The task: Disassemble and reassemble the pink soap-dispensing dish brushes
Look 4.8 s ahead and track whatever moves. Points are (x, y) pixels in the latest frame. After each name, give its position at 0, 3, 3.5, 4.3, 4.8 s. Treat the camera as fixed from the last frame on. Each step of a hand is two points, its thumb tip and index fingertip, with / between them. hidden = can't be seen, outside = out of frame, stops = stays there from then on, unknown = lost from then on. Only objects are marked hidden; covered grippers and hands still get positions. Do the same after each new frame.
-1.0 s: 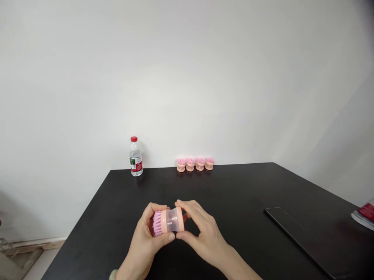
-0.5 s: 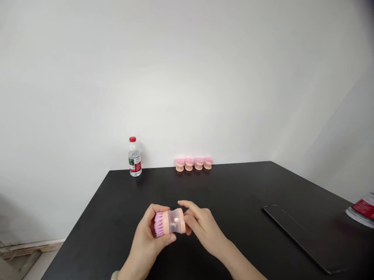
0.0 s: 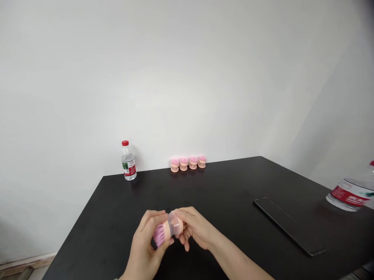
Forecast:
pink soap-dispensing dish brush: (168, 229) (164, 167) stops
black smartphone: (286, 224) (287, 216) (287, 219) (200, 216) (122, 221)
right hand: (172, 209)/(174, 229) (295, 239)/(294, 220) (295, 238)/(291, 223) (208, 220)/(211, 206) (144, 251)/(153, 215)

